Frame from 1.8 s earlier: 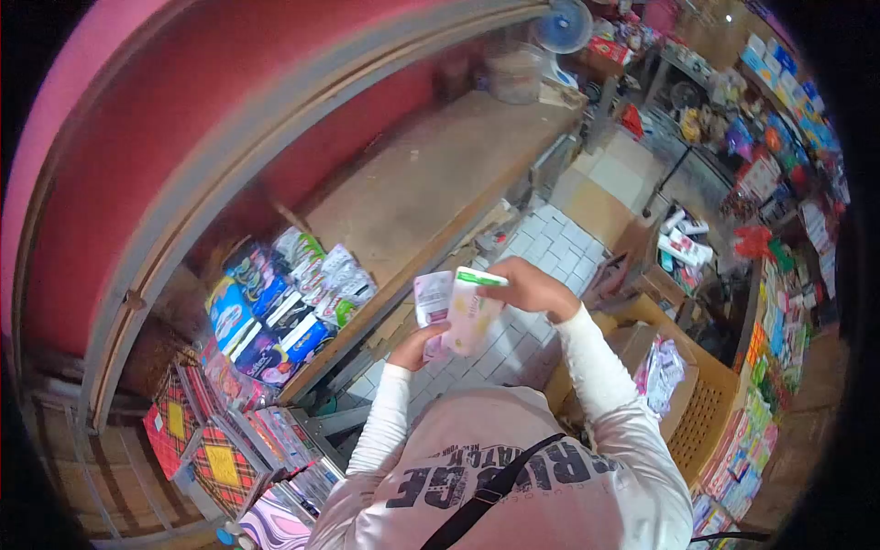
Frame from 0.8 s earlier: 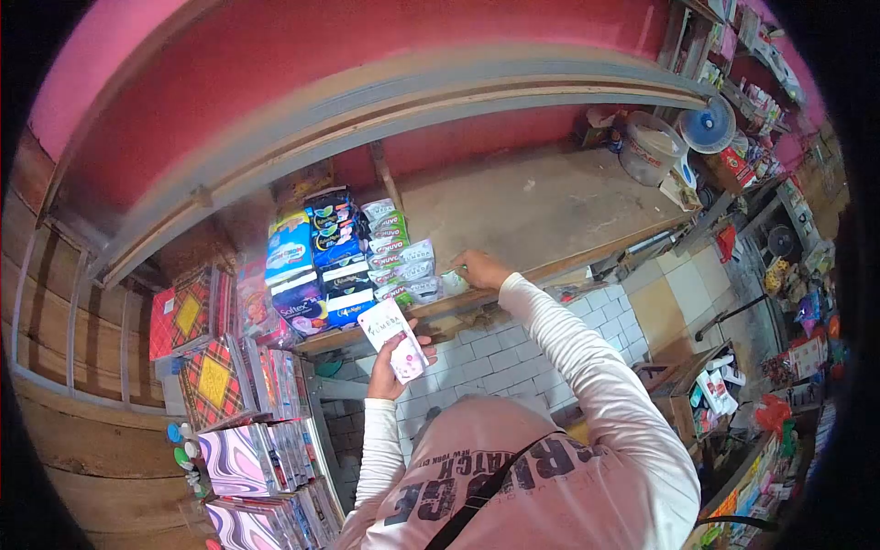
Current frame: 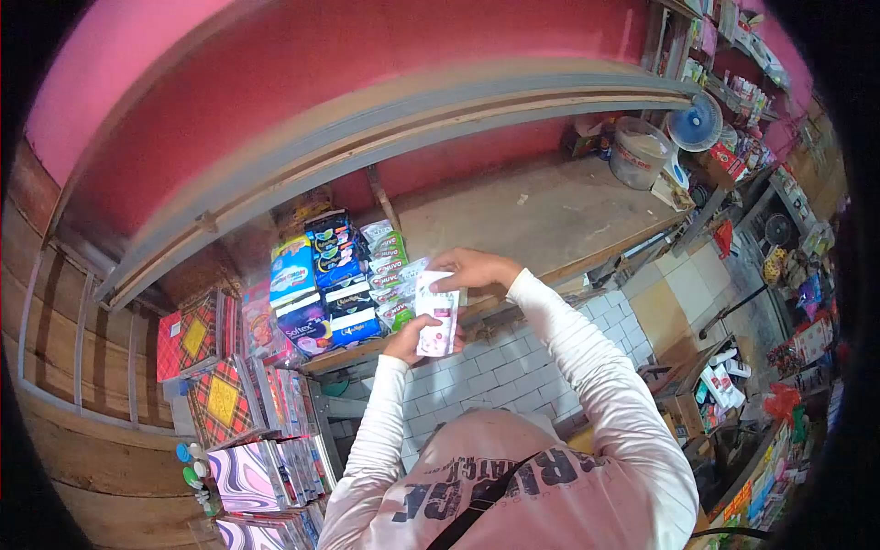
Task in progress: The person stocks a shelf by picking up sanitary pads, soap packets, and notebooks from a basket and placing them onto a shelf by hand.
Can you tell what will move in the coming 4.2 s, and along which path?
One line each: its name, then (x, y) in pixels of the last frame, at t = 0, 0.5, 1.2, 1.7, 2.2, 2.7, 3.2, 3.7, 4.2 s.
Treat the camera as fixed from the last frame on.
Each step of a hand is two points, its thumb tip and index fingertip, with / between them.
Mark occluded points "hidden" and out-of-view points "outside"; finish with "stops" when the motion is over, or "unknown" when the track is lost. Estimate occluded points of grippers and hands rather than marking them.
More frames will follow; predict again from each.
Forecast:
pink and white soap pouch: (436, 311) (462, 241) (438, 281) stops
pink and white soap pouch: hidden hidden hidden hidden hidden hidden hidden (605, 527) (645, 500)
left hand: (436, 321)/(458, 312) (424, 301)/(418, 287) (427, 300)/(423, 288) (428, 297)/(422, 287) (466, 345)/(469, 338) (485, 431)/(491, 420) (551, 443)/(557, 431) (586, 467)/(593, 457) (650, 484)/(660, 476)
right hand: (437, 287)/(431, 280) (467, 225)/(465, 219) (448, 277)/(444, 274) (462, 263)/(453, 254) (517, 401)/(517, 394) (576, 510)/(575, 508) (602, 528)/(591, 538) (609, 530)/(598, 536) (672, 480)/(662, 479)

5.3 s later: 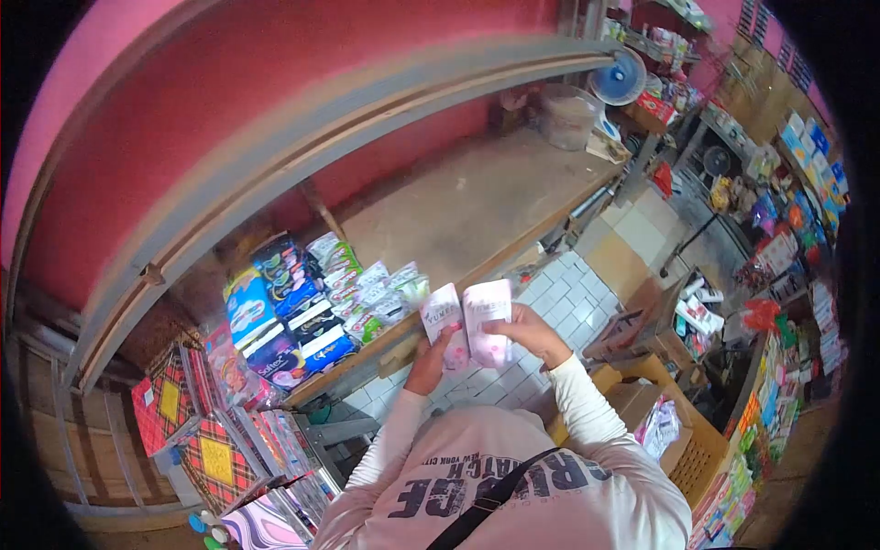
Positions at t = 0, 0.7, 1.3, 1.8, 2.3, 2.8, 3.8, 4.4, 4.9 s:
pink and white soap pouch: (488, 323) (405, 235) (395, 230) (397, 266) stops
pink and white soap pouch: (444, 324) (366, 338) (374, 328) (367, 328) (368, 334) (372, 333) (359, 316) (382, 266) (392, 233)
pink and white soap pouch: hidden hidden hidden hidden hidden hidden (382, 326) (398, 282) (375, 270)
left hand: (446, 330)/(456, 326) (365, 337)/(372, 334) (375, 326)/(377, 322) (367, 326)/(375, 326) (371, 335)/(373, 329) (374, 335)/(375, 330) (360, 314)/(362, 312) (383, 258)/(385, 260) (363, 266)/(360, 258)
right hand: (487, 328)/(480, 319) (413, 223)/(410, 220) (400, 225)/(396, 223) (400, 257)/(395, 257) (404, 260)/(398, 260) (408, 250)/(404, 243) (408, 268)/(406, 263) (378, 245)/(372, 239) (392, 217)/(392, 217)

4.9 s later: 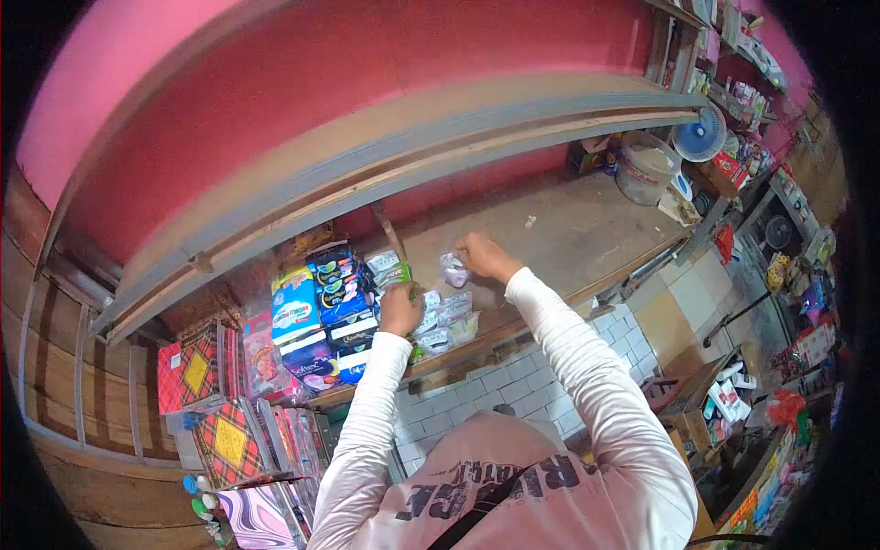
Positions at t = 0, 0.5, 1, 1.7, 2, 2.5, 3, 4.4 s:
pink and white soap pouch: (454, 269) (446, 292) (444, 291) hidden hidden hidden hidden hidden
lilac and white soap pouch: hidden hidden hidden hidden hidden hidden (652, 523) (589, 459)
left hand: (418, 296)/(416, 286) (421, 302)/(418, 294) (413, 299)/(412, 294) (498, 426)/(500, 419) (529, 443)/(532, 434) (606, 489)/(610, 483) (636, 505)/(638, 501) (598, 464)/(598, 459)
right hand: (457, 254)/(457, 253) (451, 287)/(448, 288) (458, 287)/(446, 275) (569, 454)/(575, 443) (606, 528)/(611, 525) (643, 527)/(647, 530) (641, 516)/(640, 515) (699, 495)/(701, 497)

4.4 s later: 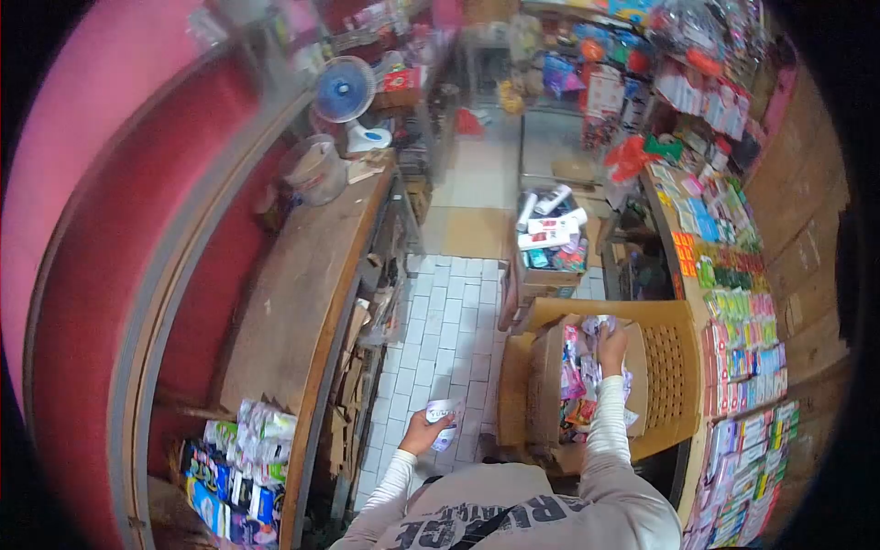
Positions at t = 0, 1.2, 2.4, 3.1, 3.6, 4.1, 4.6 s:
lilac and white soap pouch: (600, 327) (204, 436) (242, 416) (242, 416) (242, 416) hidden hidden
lilac and white soap pouch: (441, 422) (263, 501) (248, 495) (210, 424) (222, 405) (239, 410) (238, 406)
lilac and white soap pouch: hidden hidden hidden (214, 431) (231, 431) stops
left hand: (452, 419)/(452, 414) (260, 498)/(261, 492) (244, 491)/(243, 485) (218, 431)/(217, 429) (228, 434)/(226, 432) stops
right hand: (603, 323)/(611, 318) (201, 421)/(198, 419) (231, 427)/(228, 424) (199, 414)/(196, 412) (216, 395)/(216, 395) (234, 406)/(235, 408) (238, 402)/(233, 401)

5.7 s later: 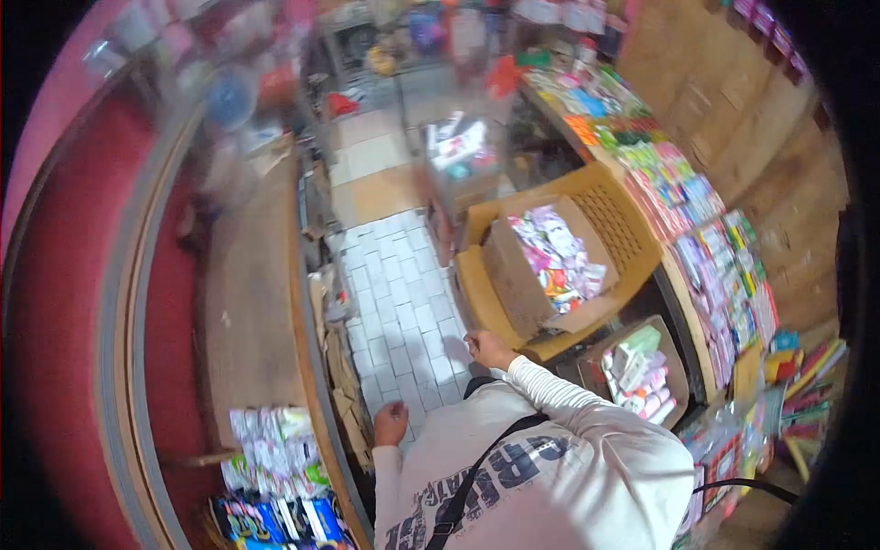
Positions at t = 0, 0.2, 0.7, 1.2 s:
left hand: (405, 407)/(402, 406) (422, 406)/(416, 404) (466, 317)/(459, 312) (462, 317)/(457, 314)
right hand: (472, 344)/(468, 340) (512, 309)/(509, 307) (569, 256)/(567, 261) (562, 240)/(565, 247)

